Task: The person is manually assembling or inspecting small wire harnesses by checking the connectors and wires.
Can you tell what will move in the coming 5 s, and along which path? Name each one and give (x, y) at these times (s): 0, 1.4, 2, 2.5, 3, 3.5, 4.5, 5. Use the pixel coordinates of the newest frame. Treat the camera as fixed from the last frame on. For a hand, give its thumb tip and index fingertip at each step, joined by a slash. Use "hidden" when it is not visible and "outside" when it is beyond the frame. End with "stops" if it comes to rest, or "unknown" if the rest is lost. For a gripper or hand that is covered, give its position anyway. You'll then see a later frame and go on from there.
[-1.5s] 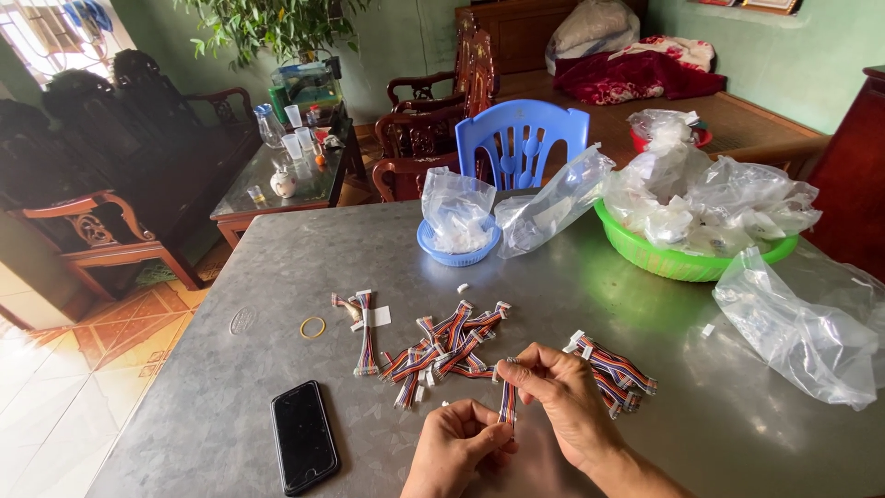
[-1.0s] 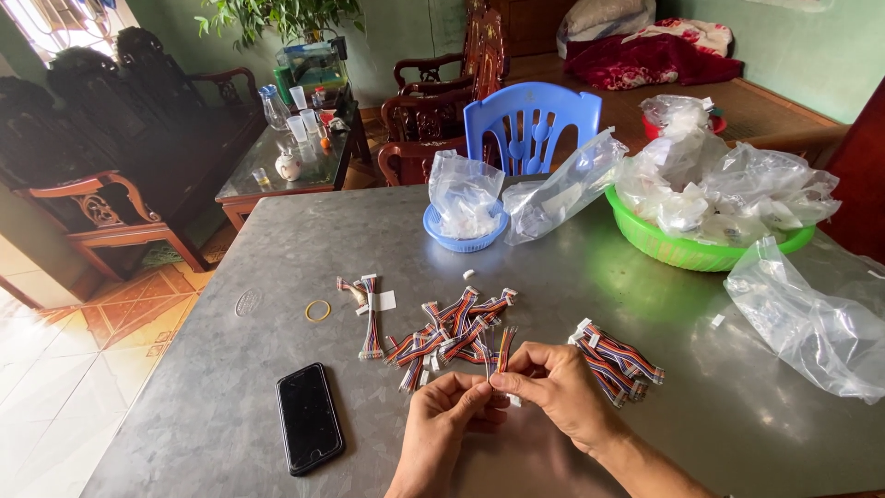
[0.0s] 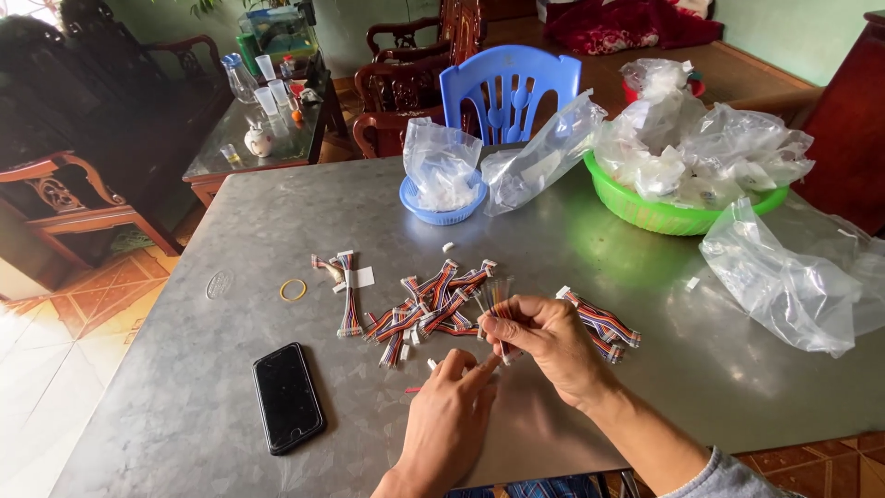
multicolored wire harness: (501, 321) (493, 336) (493, 339) (486, 346) (486, 346) (489, 342) stops
left hand: (493, 384)/(501, 352) (456, 352)/(457, 325) (460, 354)/(462, 328) (461, 353)/(457, 340) (456, 352)/(455, 340) (455, 346)/(457, 351) (463, 356)/(464, 335) (463, 357)/(465, 336)
right hand: (485, 322)/(489, 334) (480, 352)/(475, 354) (477, 352)/(483, 361) (468, 361)/(476, 367) (468, 361)/(471, 361) (471, 350)/(478, 358) (481, 356)/(492, 358) (477, 350)/(481, 355)

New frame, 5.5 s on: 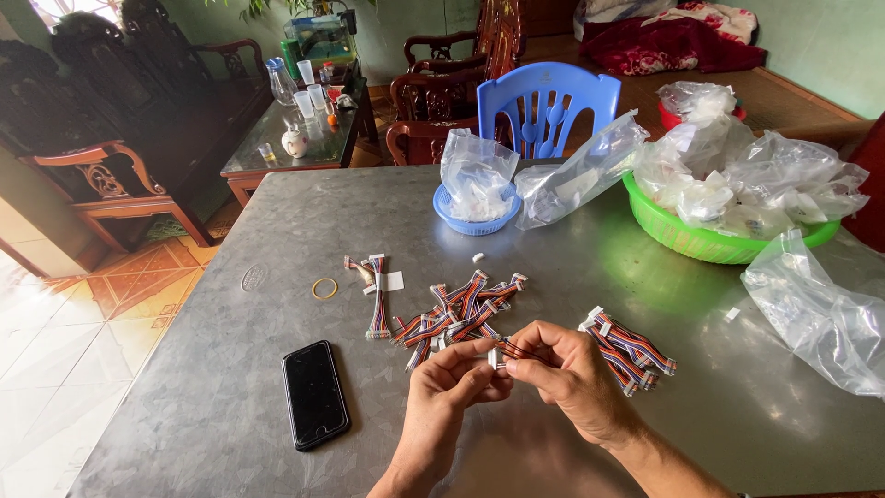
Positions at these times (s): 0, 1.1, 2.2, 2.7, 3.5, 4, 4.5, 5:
left hand: (490, 364)/(495, 347) (490, 366)/(492, 347) (495, 370)/(498, 349) (494, 369)/(497, 348) (493, 371)/(496, 352) (492, 362)/(494, 369) (495, 368)/(499, 350) (493, 367)/(498, 346)
right hand: (510, 364)/(513, 369) (505, 367)/(508, 370) (518, 367)/(532, 372) (511, 369)/(528, 375) (508, 368)/(517, 376) (506, 371)/(516, 369) (518, 364)/(532, 371) (515, 368)/(532, 375)

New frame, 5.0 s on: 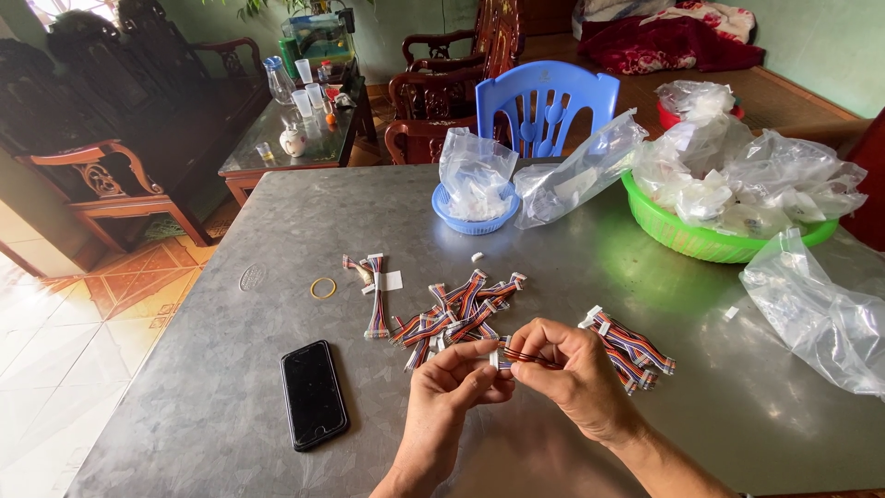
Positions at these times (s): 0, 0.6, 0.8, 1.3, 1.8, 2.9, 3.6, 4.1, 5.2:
left hand: (492, 366)/(497, 346) (492, 368)/(496, 350) (490, 369)/(495, 351) (493, 361)/(493, 364) (495, 369)/(498, 354) (494, 369)/(496, 351) (492, 368)/(497, 355) (498, 364)/(501, 362) (494, 368)/(499, 352)

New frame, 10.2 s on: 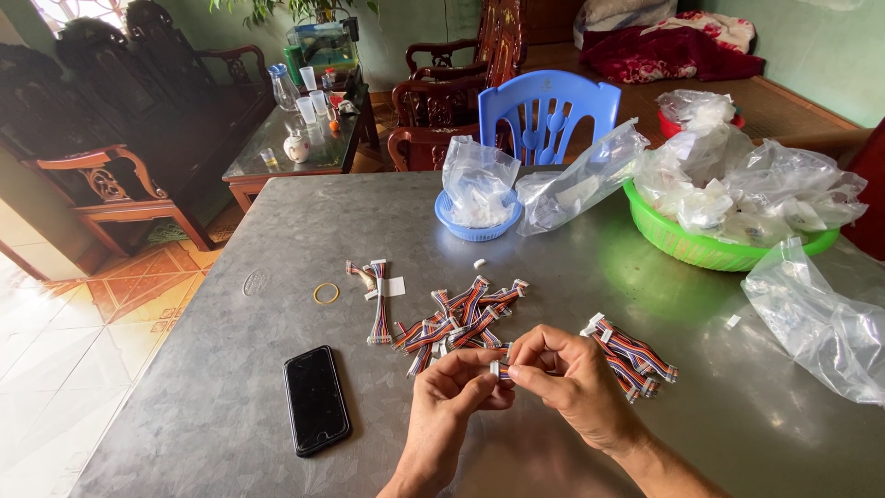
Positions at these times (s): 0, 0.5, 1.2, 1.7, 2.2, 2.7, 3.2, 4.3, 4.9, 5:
multicolored wire harness: (520, 371) (521, 372) (521, 372) (521, 371) (505, 372) (611, 344) (629, 347) stops
multicolored wire harness: (422, 358) (422, 358) (422, 358) (422, 358) (422, 358) (424, 371) (442, 372) (504, 380) (517, 360) (520, 356)
left hand: (492, 375)/(501, 359) (492, 373)/(503, 359) (494, 372)/(502, 361) (495, 372)/(505, 364) (477, 375)/(487, 362) (433, 365)/(439, 355) (451, 380)/(451, 356) (478, 386)/(492, 367) (472, 377)/(473, 348) (477, 370)/(477, 352)
right hand: (510, 372)/(521, 378) (519, 371)/(530, 382) (514, 371)/(528, 382) (509, 373)/(521, 375) (494, 368)/(512, 385) (592, 325)/(607, 339) (544, 349)/(538, 341) (526, 391)/(517, 386) (527, 365)/(533, 372) (519, 364)/(523, 350)

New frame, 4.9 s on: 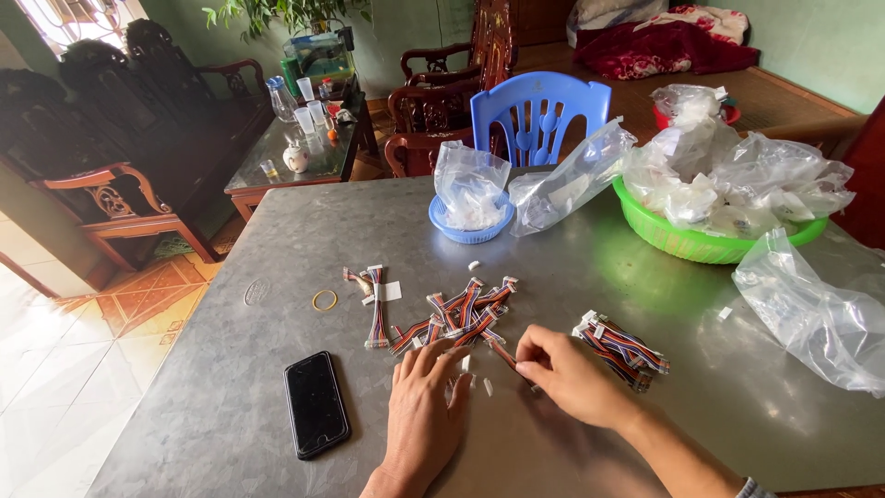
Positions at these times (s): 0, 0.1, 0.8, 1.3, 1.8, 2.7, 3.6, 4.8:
left hand: (466, 378)/(466, 349) (470, 371)/(470, 353) (494, 378)/(498, 382) (498, 385)/(493, 392) (504, 387)/(500, 394) (504, 381)/(498, 392) (487, 370)/(495, 383) (476, 362)/(481, 354)
right hand: (520, 365)/(526, 371) (512, 363)/(515, 350) (493, 366)/(483, 362) (485, 372)/(491, 380) (490, 374)/(502, 378) (510, 336)/(496, 347) (501, 359)/(503, 352) (504, 364)/(513, 371)

